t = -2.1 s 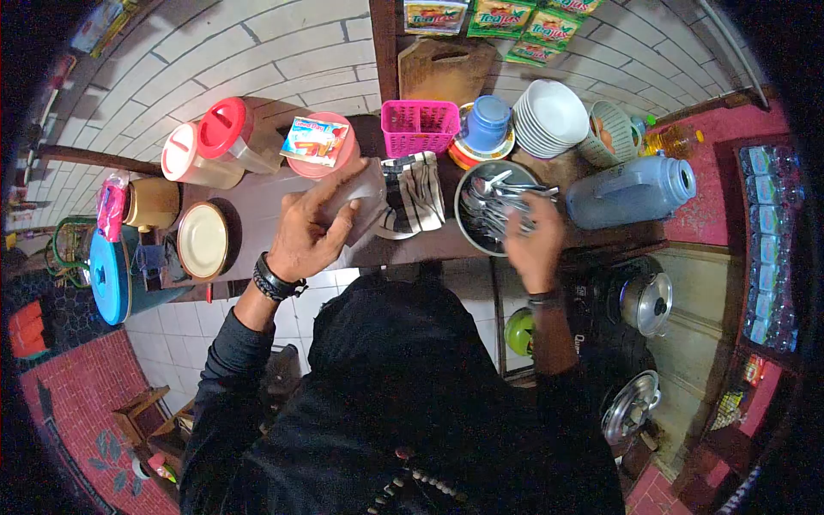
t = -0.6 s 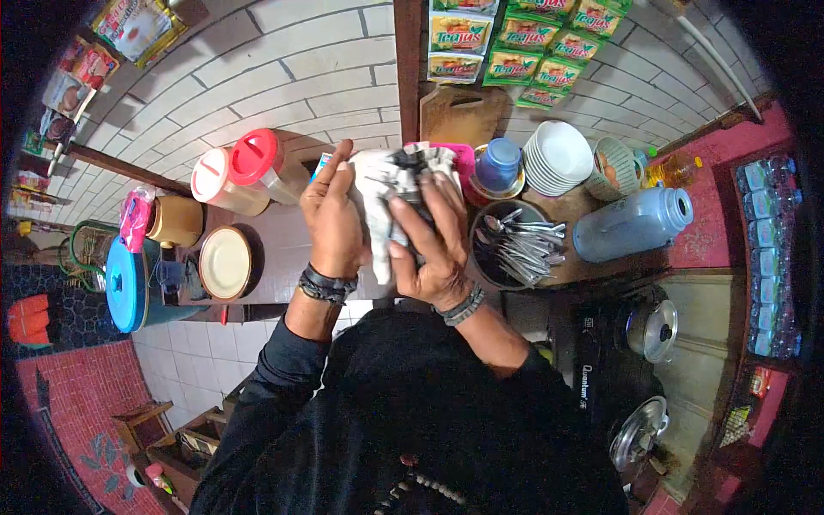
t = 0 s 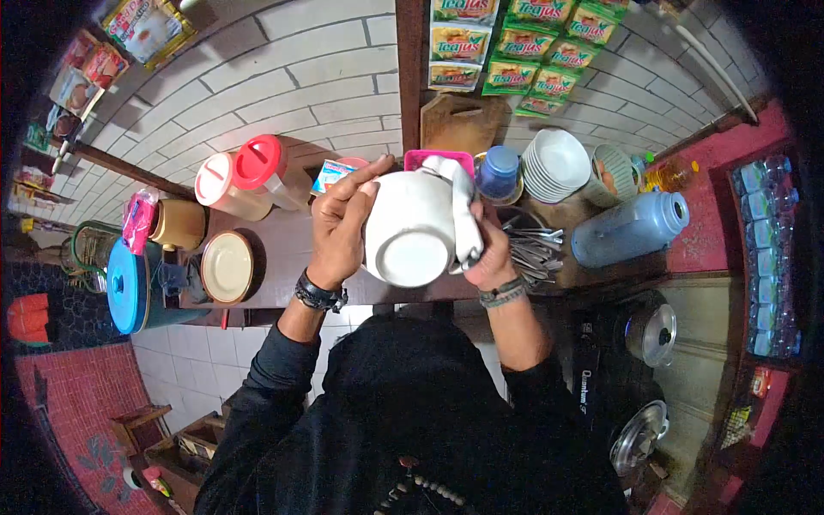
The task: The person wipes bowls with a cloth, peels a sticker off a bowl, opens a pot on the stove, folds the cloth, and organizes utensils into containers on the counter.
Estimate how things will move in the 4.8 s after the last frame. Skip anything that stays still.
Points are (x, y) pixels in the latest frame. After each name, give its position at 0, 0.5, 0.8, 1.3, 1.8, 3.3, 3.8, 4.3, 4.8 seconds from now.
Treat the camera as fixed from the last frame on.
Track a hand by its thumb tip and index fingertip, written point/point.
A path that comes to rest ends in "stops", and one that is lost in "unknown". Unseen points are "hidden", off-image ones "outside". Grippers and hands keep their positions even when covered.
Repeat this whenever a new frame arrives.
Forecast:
black and white checked cloth: (461, 209) (405, 249) (420, 256) (416, 189) (408, 203) (422, 224) (408, 211) (407, 212) (405, 218)
white ceramic bowl: (409, 228) (433, 212) (409, 217) (405, 233) (396, 240) (417, 263) (416, 259) (413, 260) (409, 264)
left hand: (371, 184)/(385, 161) (380, 177)/(426, 181) (375, 195)/(393, 183) (377, 228)/(384, 170) (366, 243)/(377, 179) (391, 216)/(408, 201) (374, 212)/(381, 246) (370, 214)/(391, 236) (376, 218)/(398, 217)
right hand: (474, 201)/(454, 186) (416, 281)/(426, 243) (423, 296)/(427, 259) (450, 202)/(439, 168) (424, 227)/(405, 172) (456, 236)/(427, 180) (448, 222)/(426, 168) (415, 221)/(398, 177) (423, 242)/(397, 194)

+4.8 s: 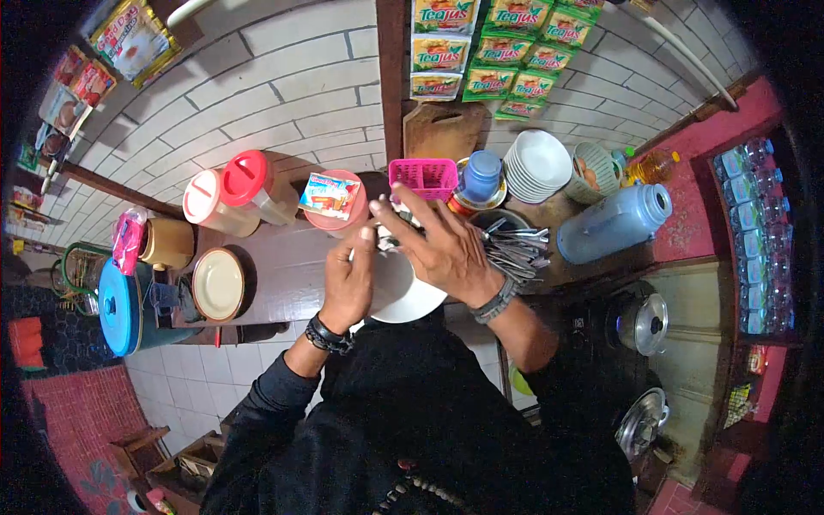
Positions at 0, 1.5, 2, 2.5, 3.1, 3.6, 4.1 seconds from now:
black and white checked cloth: (394, 227) (415, 217) (438, 223) (367, 248) (416, 266) stops
white ceramic bowl: (400, 272) (396, 247) (373, 207) (384, 225) (379, 212) (551, 181) (554, 159)
left hand: (365, 229)/(387, 226) (360, 215)/(379, 216) (304, 197)/(338, 186) (322, 218)/(351, 209) (318, 192)/(343, 187) (530, 155)/(510, 147) (524, 152)/(520, 129)
right hand: (412, 249)/(385, 204) (427, 224)/(426, 172) (440, 222)/(471, 188) (388, 269)/(381, 249) (444, 215)/(458, 180) (577, 190)/(583, 176) (582, 169)/(587, 156)

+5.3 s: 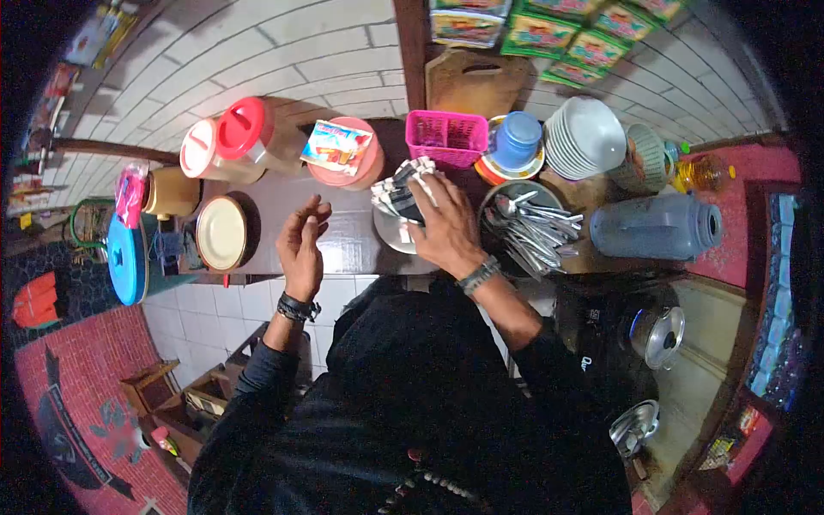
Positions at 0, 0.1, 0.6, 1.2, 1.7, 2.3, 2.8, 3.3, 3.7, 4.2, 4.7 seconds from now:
black and white checked cloth: (403, 192) (398, 193) (430, 200) (503, 217) (515, 221) (496, 214) (476, 205) (447, 214) (460, 221) (467, 219) (349, 245)
white bowl with green and red print: (397, 228) (397, 228) (397, 228) (397, 228) (410, 209) (427, 214) (393, 220) (394, 217) (404, 219) (414, 225) (389, 262)
left hand: (311, 217)/(315, 199) (309, 229)/(313, 211) (319, 235)/(321, 216) (432, 263)/(445, 218) (423, 246)/(438, 222) (374, 193)/(381, 153) (332, 209)/(348, 164) (336, 160)/(366, 144) (341, 160)/(372, 143) (358, 169)/(381, 145) (385, 196)/(399, 165)
right hand: (413, 222)/(413, 181) (406, 228)/(395, 194) (459, 199)/(455, 190) (542, 206)/(533, 192) (544, 213)/(538, 196) (502, 208)/(496, 178) (502, 209)/(499, 173) (485, 174)/(470, 151) (487, 164)/(470, 151) (490, 175)/(476, 155) (434, 201)/(429, 158)

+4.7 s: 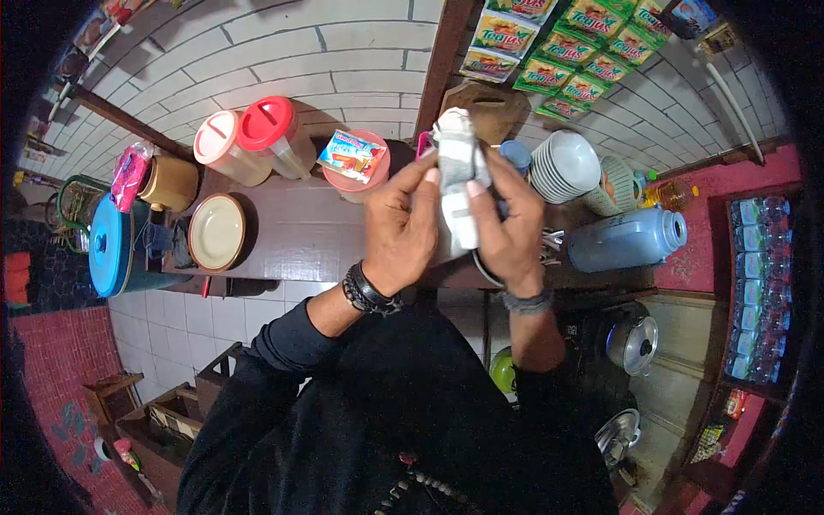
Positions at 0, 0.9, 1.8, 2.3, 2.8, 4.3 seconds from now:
black and white checked cloth: (458, 174) (489, 181) (470, 145) (483, 226) (461, 218) (485, 153)
white bowl with green and red print: (442, 225) (460, 210) (438, 189) (442, 181) (439, 194) (450, 173)
left hand: (432, 179)/(442, 158) (447, 191)/(461, 152) (404, 189)/(406, 168) (372, 124)/(419, 109) (405, 145)/(426, 130) (403, 146)/(412, 108)
right hand: (476, 183)/(471, 153) (498, 164)/(471, 148) (496, 159)/(472, 135) (484, 267)/(512, 195) (489, 262)/(476, 221) (482, 173)/(506, 149)

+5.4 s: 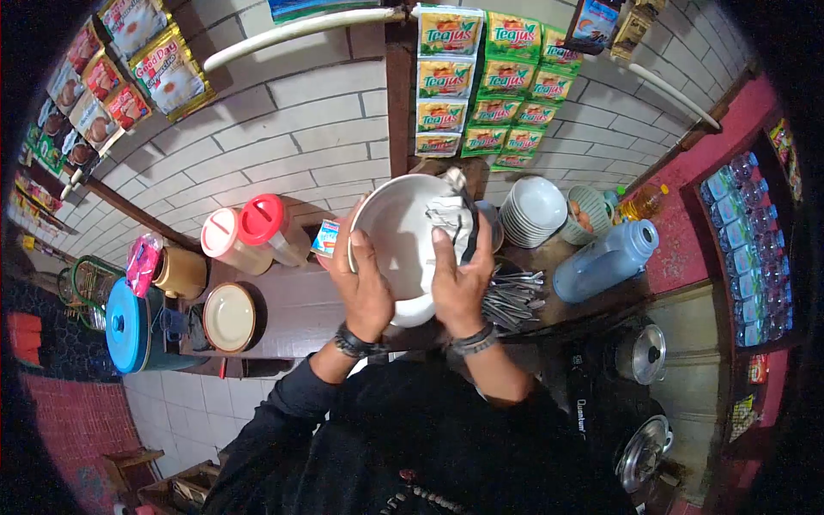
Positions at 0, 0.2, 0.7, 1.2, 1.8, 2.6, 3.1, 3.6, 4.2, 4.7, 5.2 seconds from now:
black and white checked cloth: (452, 216) (449, 219) (430, 256) (424, 278) (417, 303) (417, 303) (395, 273) (461, 265) (408, 298) (470, 262) (479, 275)
white bowl with green and red print: (407, 236) (414, 254) (339, 209) (435, 259) (553, 203) (539, 201) stops
white bowl with green and red print: (413, 313) (413, 313) (413, 313) (413, 313) (413, 313) (413, 313) (413, 313) (413, 313) (413, 313) (413, 313) (405, 287)
left hand: (370, 232)/(377, 208) (359, 239)/(368, 218) (285, 216)/(303, 206) (398, 231)/(413, 234) (535, 203)/(530, 181) (506, 195)/(505, 182) (372, 306)/(360, 277) (346, 302)/(337, 277) (417, 328)/(379, 268) (431, 333)/(434, 291) (412, 315)/(435, 286)
right hand: (437, 233)/(459, 207) (446, 236)/(456, 201) (430, 272)/(445, 233) (467, 245)/(476, 218) (577, 210)/(584, 196) (554, 208)/(570, 198) (406, 293)/(403, 271) (459, 269)/(458, 255) (420, 305)/(409, 296) (471, 269)/(472, 247) (477, 278)/(479, 266)

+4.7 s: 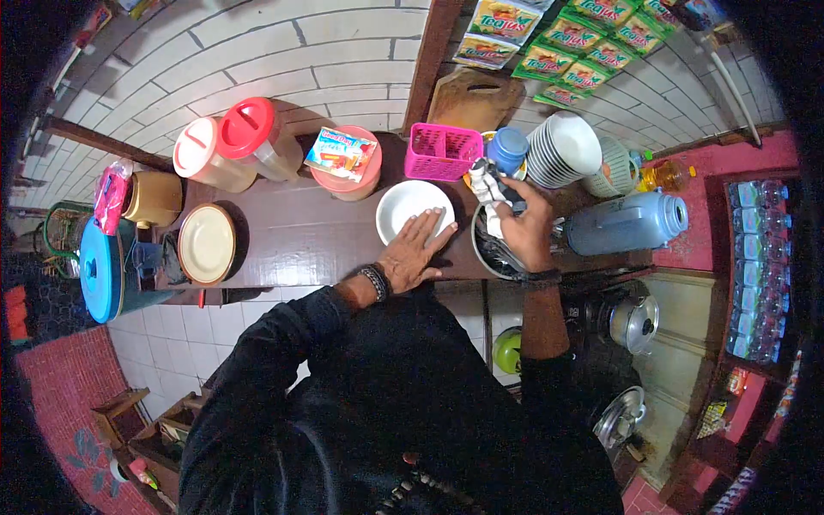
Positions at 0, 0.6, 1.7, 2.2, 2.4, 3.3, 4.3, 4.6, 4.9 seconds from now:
black and white checked cloth: (493, 194) (501, 211) (427, 150) (501, 151) (503, 152) (530, 185) (500, 168) (496, 165) (487, 141)
white bowl with green and red print: (415, 214) (416, 213) (412, 189) (437, 188) (443, 188) (457, 178) (437, 197) (438, 201) (448, 207)
left hand: (439, 268)/(449, 221) (422, 247)/(455, 217) (398, 155)/(389, 121) (382, 150)/(403, 139) (398, 141)/(410, 126) (401, 142)/(423, 126) (373, 152)/(395, 130) (379, 156)/(403, 137) (405, 160)/(427, 140)
right hand: (499, 204)/(503, 180) (505, 216)/(508, 202) (432, 199)/(434, 165) (519, 175)/(503, 158) (518, 175)/(501, 160) (540, 202)/(522, 180) (521, 204)/(508, 164) (509, 200)/(505, 162) (513, 181)/(509, 142)

